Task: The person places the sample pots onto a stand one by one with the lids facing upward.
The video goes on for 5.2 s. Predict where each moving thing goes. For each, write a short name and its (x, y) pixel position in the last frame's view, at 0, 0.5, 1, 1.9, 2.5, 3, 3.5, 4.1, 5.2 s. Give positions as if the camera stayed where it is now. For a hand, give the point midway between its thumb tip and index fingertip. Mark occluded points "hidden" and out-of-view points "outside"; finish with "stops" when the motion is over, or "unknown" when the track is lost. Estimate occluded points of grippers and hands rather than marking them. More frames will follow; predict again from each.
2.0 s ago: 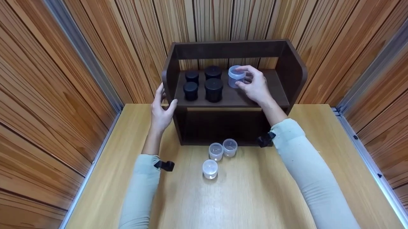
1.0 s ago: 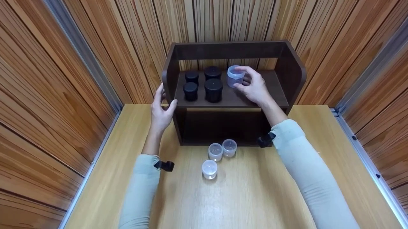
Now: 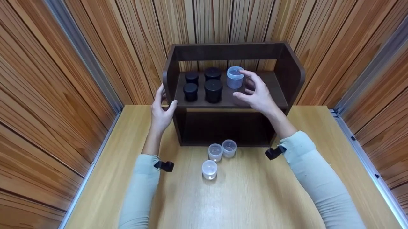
right hand: (240, 83) (246, 88) (255, 97) (256, 127) (247, 142) (242, 147) (235, 150) (230, 150) (230, 151)

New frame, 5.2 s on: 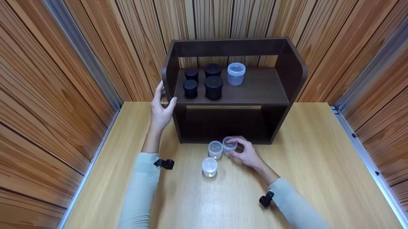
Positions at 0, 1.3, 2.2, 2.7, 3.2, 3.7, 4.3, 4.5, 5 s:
clear plastic sample pot: (229, 145) (242, 136) (248, 121) (249, 108) (249, 92) (242, 83) (239, 87) stops
right hand: (231, 148) (245, 138) (251, 124) (253, 111) (252, 96) (244, 85) (241, 88) stops

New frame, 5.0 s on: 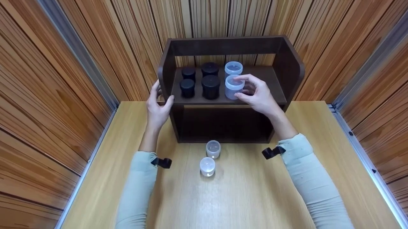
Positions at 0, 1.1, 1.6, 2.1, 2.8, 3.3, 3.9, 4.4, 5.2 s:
right hand: (238, 87) (241, 86) (248, 88) (254, 97) (255, 120) (246, 131) (232, 143) (226, 147) (217, 150)

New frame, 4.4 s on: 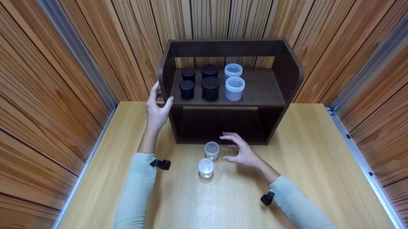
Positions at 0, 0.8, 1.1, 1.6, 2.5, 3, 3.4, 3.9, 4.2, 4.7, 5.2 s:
clear plastic sample pot: (212, 151) (212, 151) (212, 151) (212, 150) (215, 151) (223, 147) (231, 143) (242, 140) (249, 135) (261, 121) (268, 98)
right hand: (224, 148) (216, 151) (214, 153) (214, 153) (218, 153) (226, 150) (234, 146) (246, 142) (253, 138) (266, 124) (272, 100)

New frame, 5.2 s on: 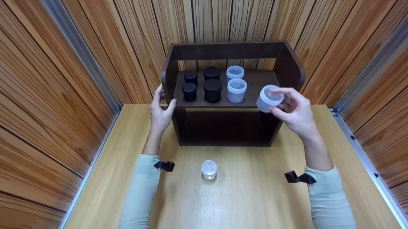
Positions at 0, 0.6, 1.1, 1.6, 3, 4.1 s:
clear plastic sample pot: (270, 99) (263, 82) (261, 78) stops
right hand: (274, 101) (265, 82) (264, 78) (262, 77) (263, 77) (268, 86)

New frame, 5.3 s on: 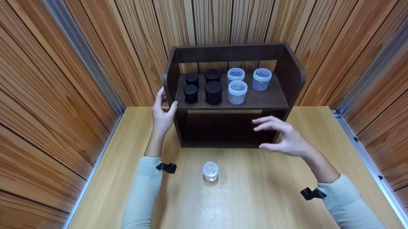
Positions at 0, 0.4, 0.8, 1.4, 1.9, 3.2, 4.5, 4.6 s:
clear plastic sample pot: (210, 171) (210, 171) (210, 171) (210, 171) (210, 171) (210, 171) (224, 153) (226, 149)
right hand: (260, 139) (248, 152) (237, 159) (226, 166) (217, 171) (211, 175) (224, 156) (226, 154)

